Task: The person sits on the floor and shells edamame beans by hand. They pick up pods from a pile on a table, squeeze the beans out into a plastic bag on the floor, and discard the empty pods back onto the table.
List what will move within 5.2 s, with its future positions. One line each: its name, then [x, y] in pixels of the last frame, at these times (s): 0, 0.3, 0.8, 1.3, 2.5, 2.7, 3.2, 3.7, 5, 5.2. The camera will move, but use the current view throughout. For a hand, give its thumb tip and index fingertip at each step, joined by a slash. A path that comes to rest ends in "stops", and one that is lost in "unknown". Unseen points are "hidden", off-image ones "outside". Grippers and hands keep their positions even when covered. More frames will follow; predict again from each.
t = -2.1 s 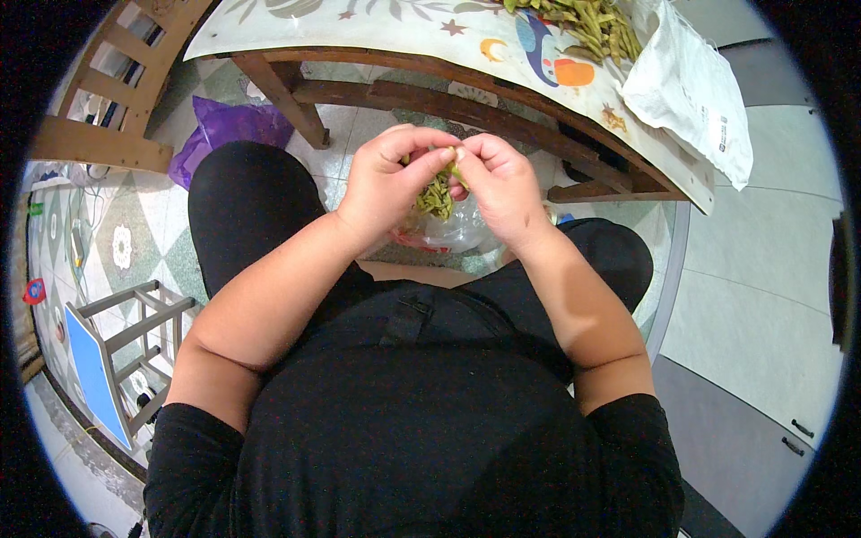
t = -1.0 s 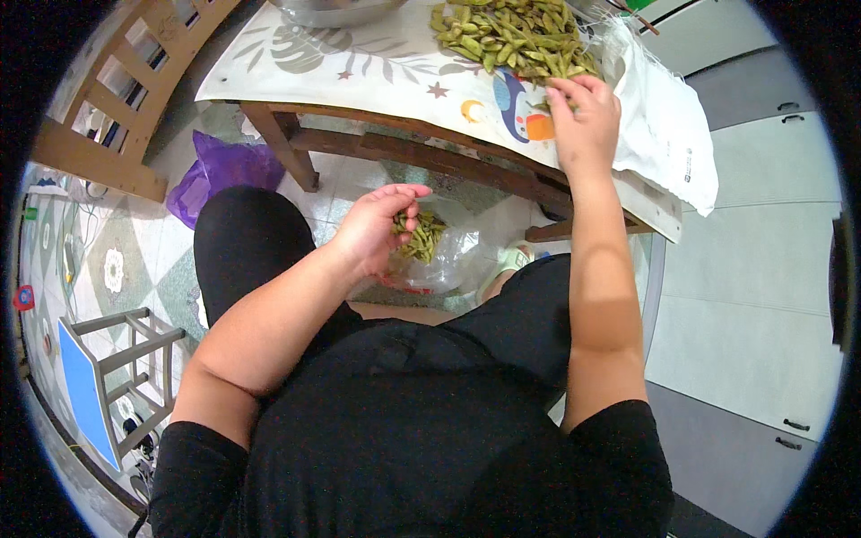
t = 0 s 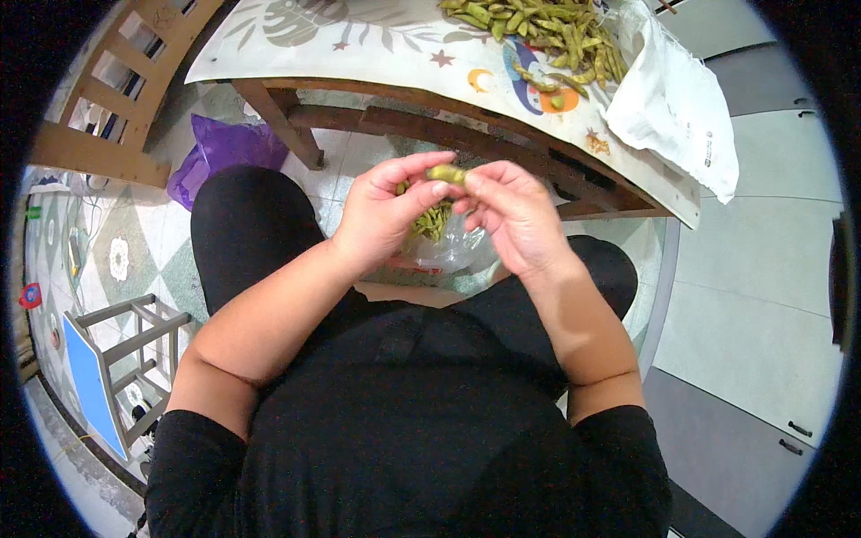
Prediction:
plump yellow-green edamame pod: [448, 175] [446, 199] [442, 209] [446, 211] [441, 188] [439, 190] [423, 181] [431, 172] hidden hidden
handful of shelled beans: [401, 188] [399, 189] [396, 191] hidden hidden hidden hidden hidden [382, 143] outside
left hand: [441, 184]/[450, 157] [440, 190]/[447, 171] [437, 193]/[437, 188] [430, 179]/[446, 186] [437, 184]/[438, 202] [434, 191]/[436, 198] [421, 191]/[426, 186] [428, 184]/[436, 196] [365, 113]/[386, 106] outside
right hand: [477, 175]/[469, 174] [458, 193]/[444, 196] [451, 201]/[438, 204] [447, 198]/[444, 207] [452, 178]/[441, 183] [445, 182]/[437, 188] [443, 197]/[445, 200] [446, 189]/[444, 194] [455, 194]/[464, 183] [448, 197]/[456, 191]

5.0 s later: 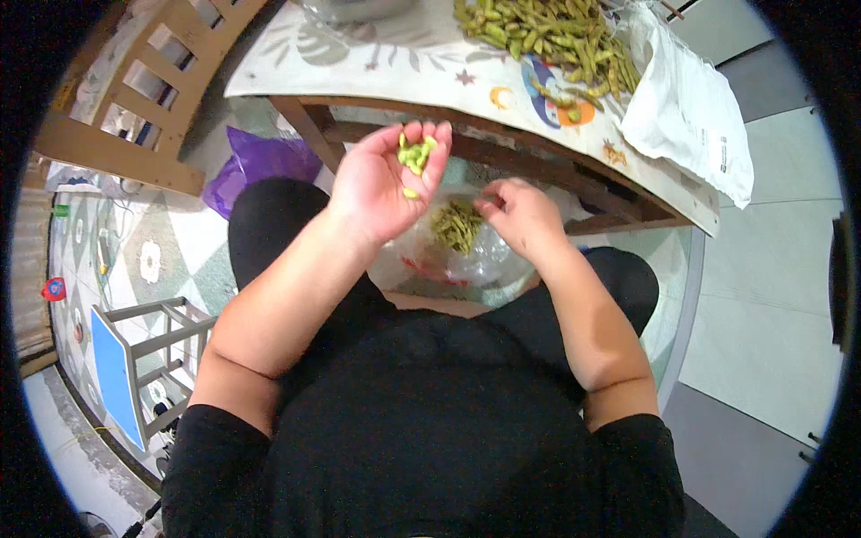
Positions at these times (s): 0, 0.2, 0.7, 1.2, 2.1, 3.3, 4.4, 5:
long brownish edamame pod: [554, 97] [554, 97] [554, 97] [554, 97] [478, 187] [469, 215] [478, 202] [481, 187]
handful of shelled beans: [414, 156] outside hidden hidden hidden hidden hidden hidden
left hand: [398, 128]/[418, 122] outside outside outside [484, 163]/[492, 141] [471, 187]/[481, 170] [469, 180]/[479, 169] [472, 185]/[472, 175]
right hand: [483, 206]/[491, 196] [476, 209]/[484, 203] [479, 214]/[485, 205] [564, 134]/[567, 128] [513, 171]/[493, 173] [485, 188]/[473, 203] [486, 184]/[477, 203] [490, 189]/[487, 198]

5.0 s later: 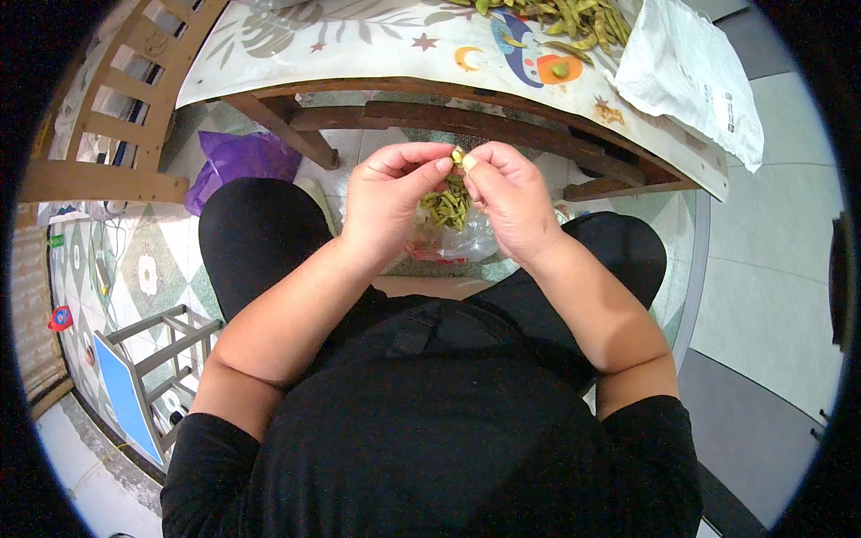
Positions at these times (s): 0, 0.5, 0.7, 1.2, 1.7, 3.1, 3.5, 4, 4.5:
long brownish edamame pod: [460, 161] [460, 158] [452, 156] [471, 152] [465, 140] [440, 166] [443, 165] [456, 148] [446, 155]
handful of shelled beans: hidden hidden hidden [424, 136] hidden hidden hidden [425, 182] hidden
left hand: [444, 162]/[444, 151] [444, 164]/[445, 156] [433, 154]/[438, 148] [414, 135]/[420, 125] [450, 165]/[449, 148] [433, 154]/[428, 170] [440, 161]/[447, 169] [439, 158]/[448, 149] [448, 171]/[445, 171]
right hand: [466, 164]/[464, 175] [467, 159]/[463, 172] [459, 158]/[453, 167] [475, 142]/[458, 146] [481, 134]/[477, 128] [453, 191]/[449, 200] [458, 192]/[464, 184] [463, 168]/[467, 162] [449, 187]/[456, 181]

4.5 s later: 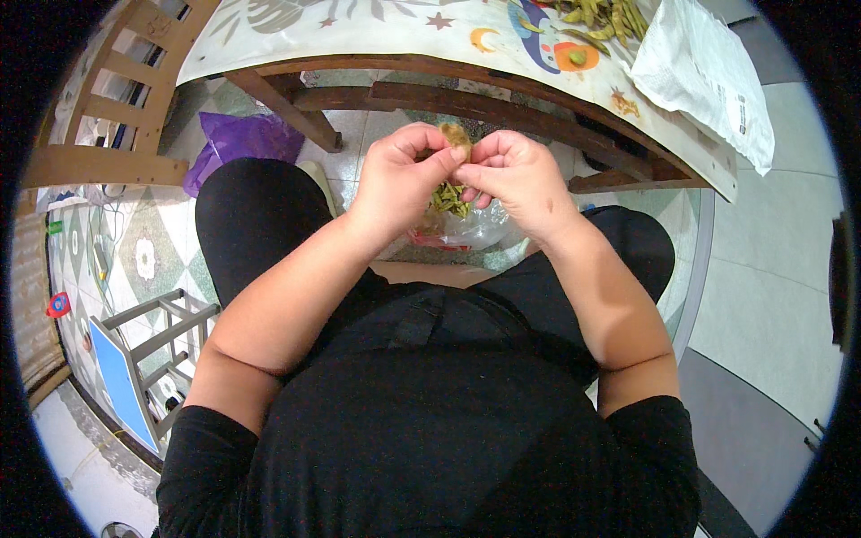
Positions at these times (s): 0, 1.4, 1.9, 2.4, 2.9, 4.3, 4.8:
short green edamame pod: [577, 56] [577, 56] [577, 56] [577, 56] [575, 59] [459, 153] [462, 148]
handful of shelled beans: hidden hidden [435, 168] [397, 152] [417, 166] [414, 154] hidden
left hand: [458, 154]/[455, 154] [445, 134]/[456, 141] [438, 139]/[452, 140] [398, 114]/[413, 124] [421, 132]/[438, 141] [460, 151]/[458, 159] [443, 137]/[452, 139]
right hand: [459, 171]/[467, 165] [470, 147]/[473, 155] [461, 152]/[468, 151] [485, 155]/[493, 148] [579, 70]/[586, 61] [476, 150]/[463, 170] [473, 149]/[462, 170]

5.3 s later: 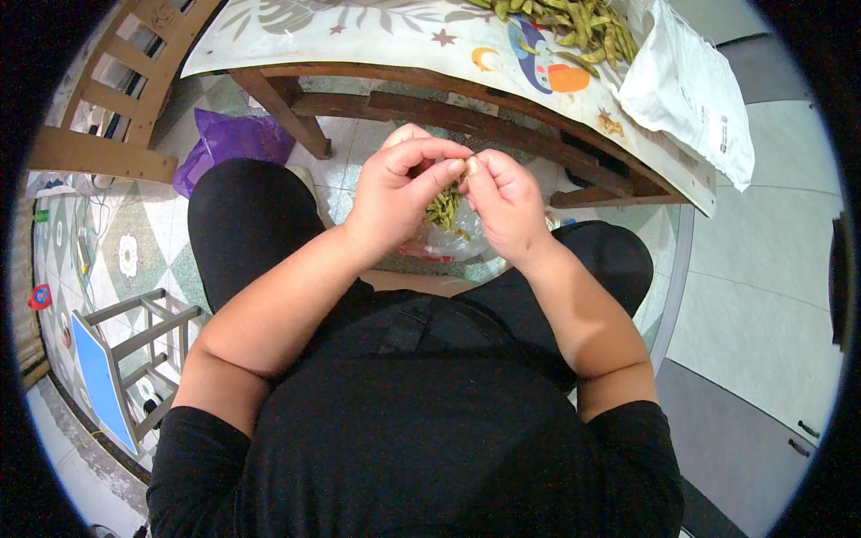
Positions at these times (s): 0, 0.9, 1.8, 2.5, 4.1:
thin dark edamame pod: [579, 61] [579, 61] [480, 142] hidden hidden
broad green edamame pod: hidden hidden hidden [600, 45] [445, 168]
left hand: [455, 165]/[462, 153] [396, 132]/[409, 133] [393, 124]/[409, 123] [415, 127]/[430, 131] [434, 152]/[439, 162]
right hand: [468, 166]/[461, 186] [464, 182]/[470, 178] [513, 161]/[520, 152] [584, 39]/[592, 51] [453, 178]/[443, 189]

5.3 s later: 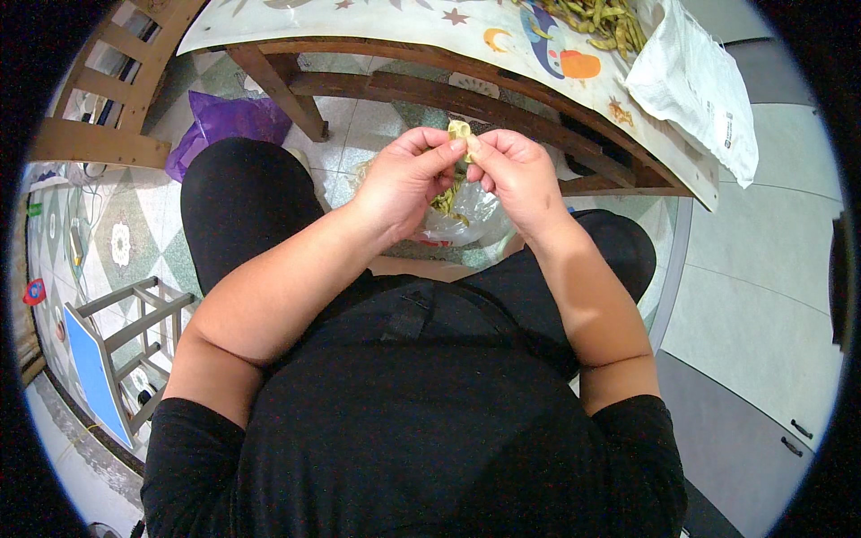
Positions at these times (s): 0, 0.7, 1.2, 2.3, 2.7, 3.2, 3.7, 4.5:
broad green edamame pod: [461, 137] [454, 140] [449, 129] [443, 137] [472, 139] hidden hidden hidden
yellow-green edamame pod: hidden hidden hidden hidden hidden hidden [599, 12] [465, 151]
handful of shelled beans: hidden [438, 180] [432, 167] [436, 176] [423, 158] [414, 163] [419, 160] [430, 153]
left hand: [450, 139]/[456, 142] [452, 146]/[456, 152] [439, 134]/[448, 135] [444, 147]/[456, 147] [424, 134]/[433, 138] [418, 139]/[429, 132] [436, 123]/[450, 127] [465, 150]/[462, 151]
right hand: [471, 142]/[465, 155] [465, 138]/[457, 143] [469, 146]/[466, 147] [466, 153]/[467, 143] [488, 148]/[486, 140] [598, 56]/[600, 60] [586, 37]/[586, 42] [475, 172]/[467, 173]

